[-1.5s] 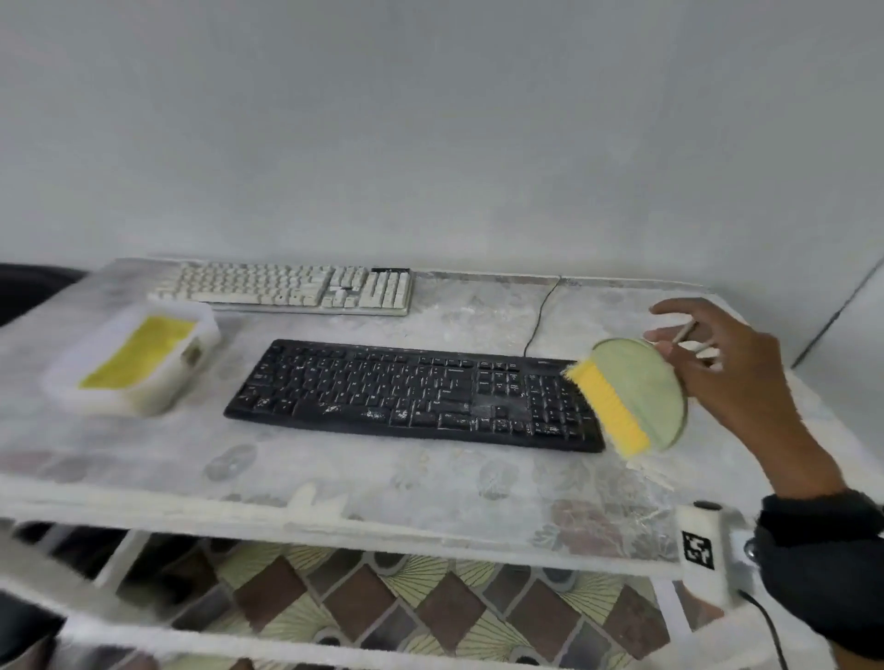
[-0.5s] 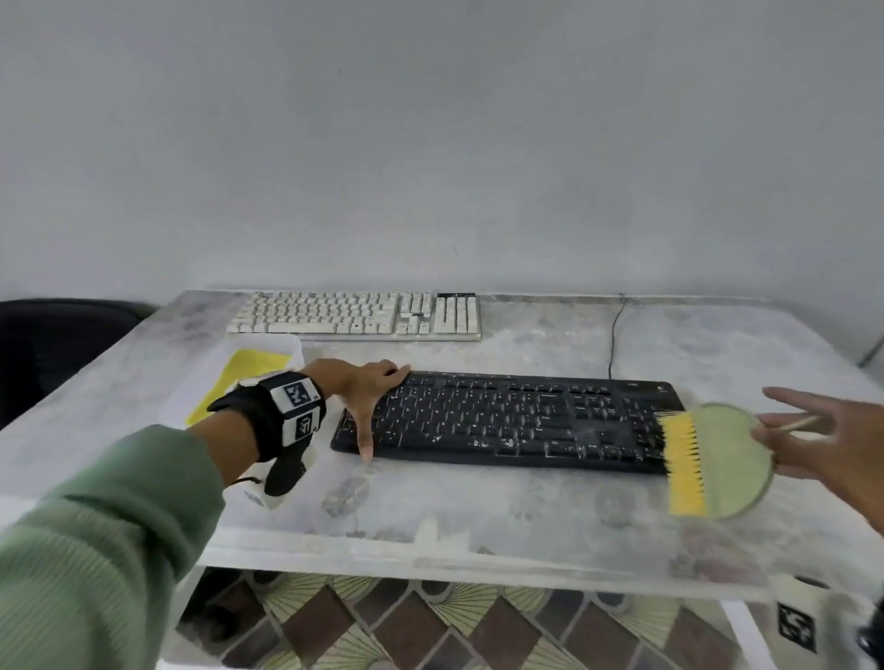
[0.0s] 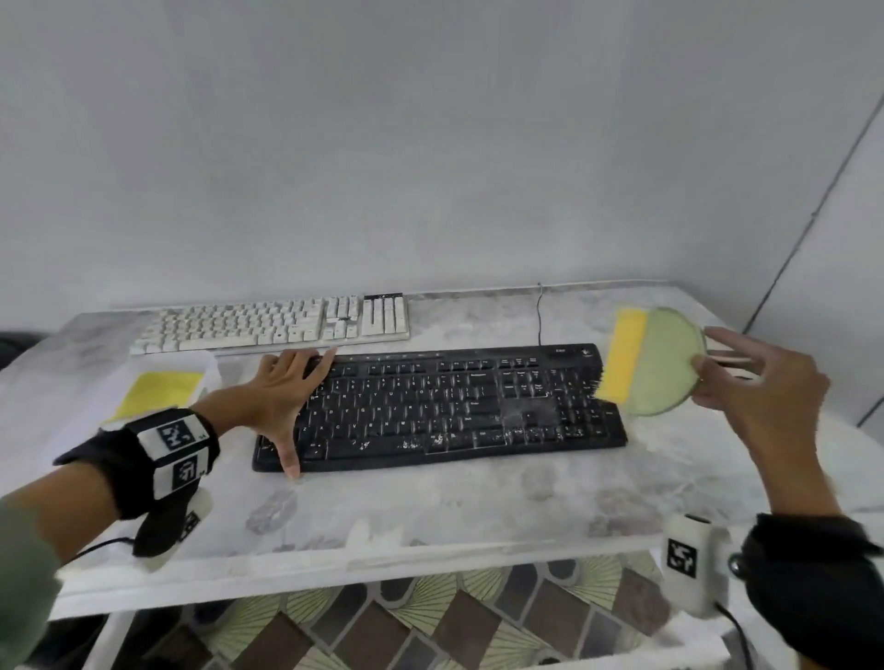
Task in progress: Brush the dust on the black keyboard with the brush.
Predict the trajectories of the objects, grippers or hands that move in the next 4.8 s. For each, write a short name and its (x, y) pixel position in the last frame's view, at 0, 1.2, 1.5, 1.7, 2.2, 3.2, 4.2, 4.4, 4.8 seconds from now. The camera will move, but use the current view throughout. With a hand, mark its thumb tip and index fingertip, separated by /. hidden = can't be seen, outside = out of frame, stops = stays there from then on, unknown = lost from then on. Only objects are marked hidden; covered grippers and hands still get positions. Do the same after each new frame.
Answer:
green hand brush with yellow bristles: (651, 361) (662, 362) (658, 380) (656, 350) (651, 351) (659, 357) (658, 410) (671, 401) (668, 365)
right hand: (693, 361)/(707, 327) (695, 354)/(694, 319) (692, 363)/(685, 331) (688, 342)/(685, 307) (680, 342)/(677, 310) (694, 336)/(684, 308) (686, 399)/(683, 365) (704, 387)/(700, 354) (704, 347)/(698, 314)

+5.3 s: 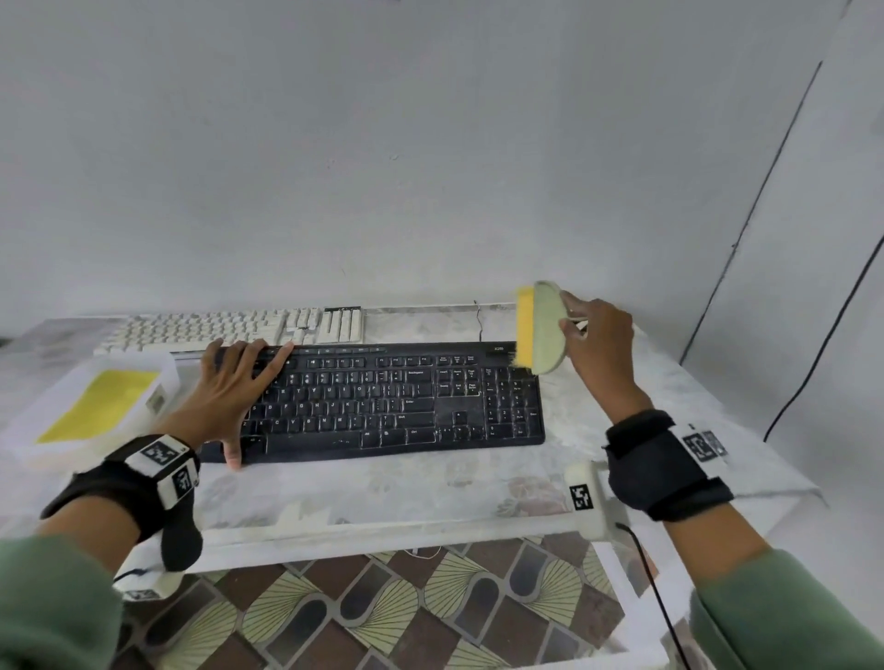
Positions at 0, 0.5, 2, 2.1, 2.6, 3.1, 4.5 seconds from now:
green hand brush with yellow bristles: (540, 327) (538, 380) (539, 396) (540, 414) (545, 396) (523, 369) (528, 374)
right hand: (567, 320)/(568, 289) (561, 367)/(560, 338) (565, 388)/(564, 357) (563, 405)/(560, 375) (569, 372)/(564, 345) (546, 353)/(541, 322) (551, 365)/(551, 334)

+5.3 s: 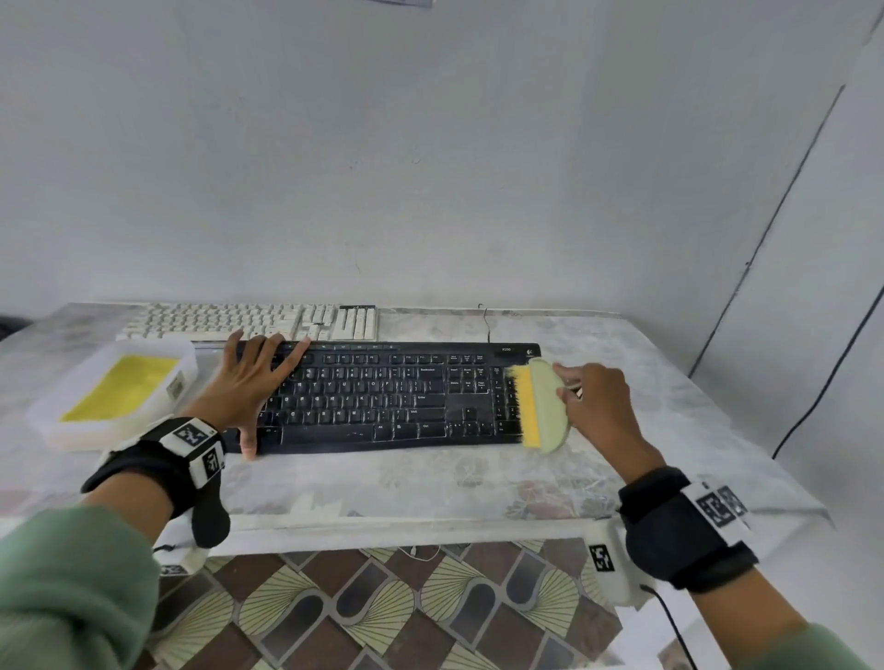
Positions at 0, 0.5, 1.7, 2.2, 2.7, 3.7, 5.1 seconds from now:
green hand brush with yellow bristles: (540, 405) (547, 431) (534, 428) (543, 436) (542, 433) (502, 339) (526, 431)
right hand: (562, 390)/(561, 360) (569, 410)/(559, 387) (560, 403)/(543, 388) (568, 405)/(549, 387) (571, 404)/(551, 388) (523, 337)/(521, 306) (548, 400)/(531, 382)

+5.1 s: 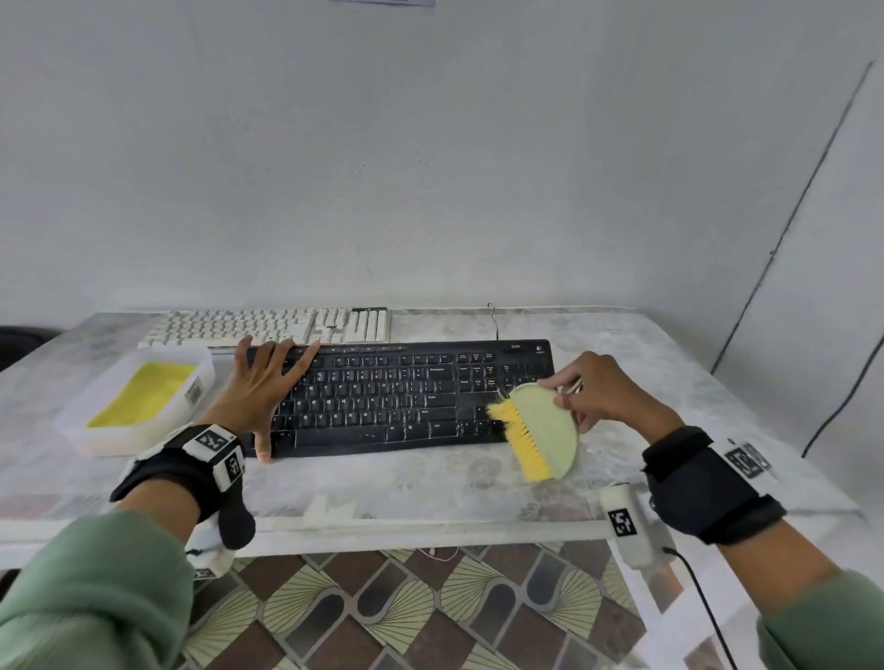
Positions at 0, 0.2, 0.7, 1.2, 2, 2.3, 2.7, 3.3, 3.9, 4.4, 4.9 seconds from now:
green hand brush with yellow bristles: (539, 431) (533, 408) (540, 434) (534, 400) (531, 370) (523, 426) (506, 327) (496, 356) (501, 377) (505, 415) (505, 418)
right hand: (560, 399)/(543, 381) (560, 380)/(546, 362) (562, 399)/(544, 383) (558, 372)/(542, 354) (557, 360)/(554, 331) (546, 398)/(536, 372) (534, 328)/(535, 292) (518, 352)/(516, 318) (522, 357)/(513, 331) (526, 391)/(518, 378) (526, 398)/(518, 374)

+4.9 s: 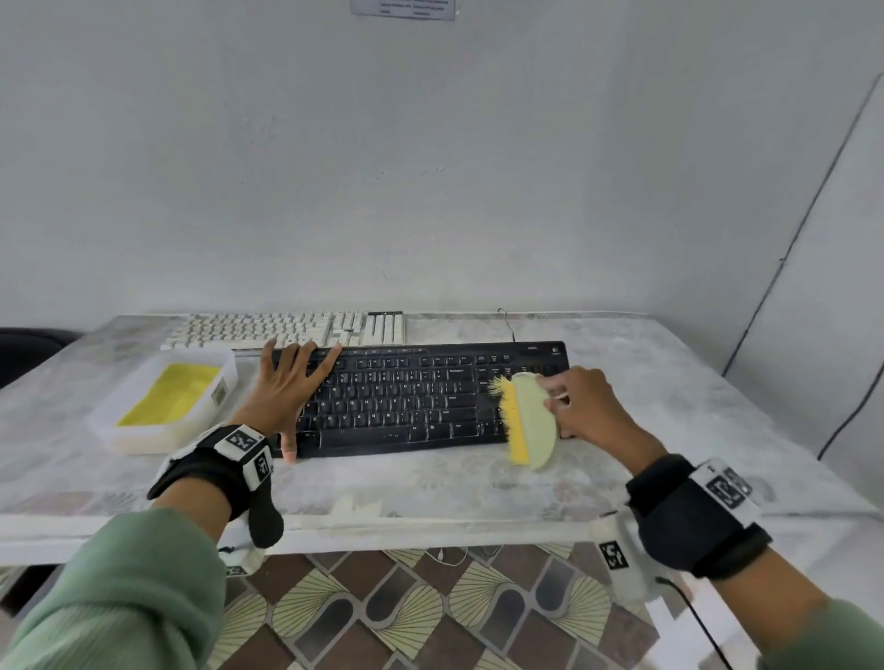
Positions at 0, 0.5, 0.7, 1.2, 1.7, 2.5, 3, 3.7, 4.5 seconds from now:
green hand brush with yellow bristles: (528, 420) (530, 410) (525, 400) (502, 365) (506, 390) (508, 401) (502, 323) (489, 410) (500, 400)
right hand: (548, 400)/(539, 376) (551, 386)/(541, 362) (545, 385)/(538, 356) (521, 352)/(515, 323) (526, 374)/(518, 347) (527, 382)/(519, 352) (527, 317)/(519, 282) (508, 397)/(500, 366) (525, 381)/(513, 354)

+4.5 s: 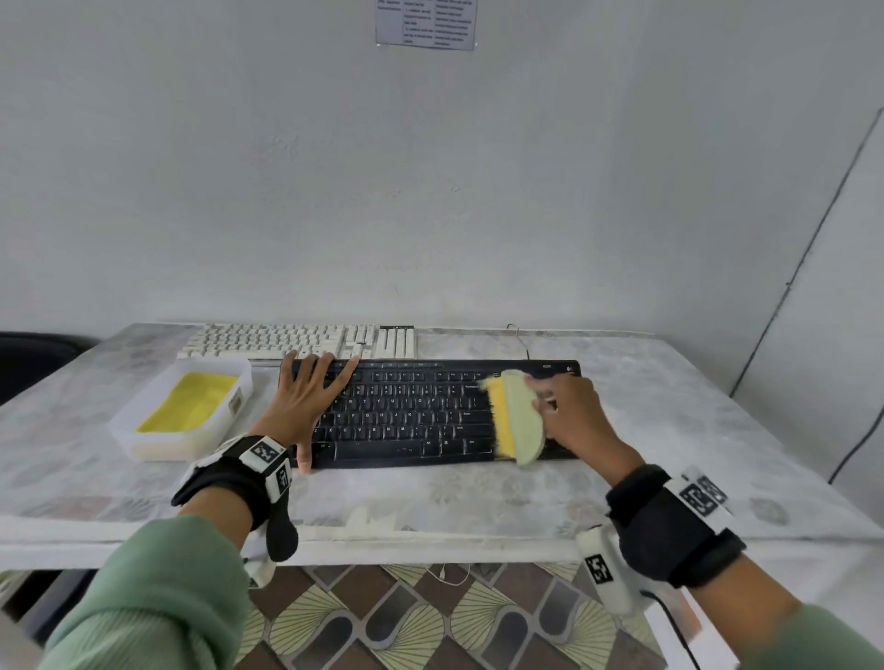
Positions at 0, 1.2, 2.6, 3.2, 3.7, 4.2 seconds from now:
green hand brush with yellow bristles: (515, 416) (510, 398) (490, 443) (485, 430) (499, 461) (498, 446)
right hand: (540, 398)/(528, 371) (537, 376)/(526, 355) (513, 406)/(499, 404) (494, 405)/(488, 384) (490, 432)/(480, 421) (491, 417)/(476, 405)

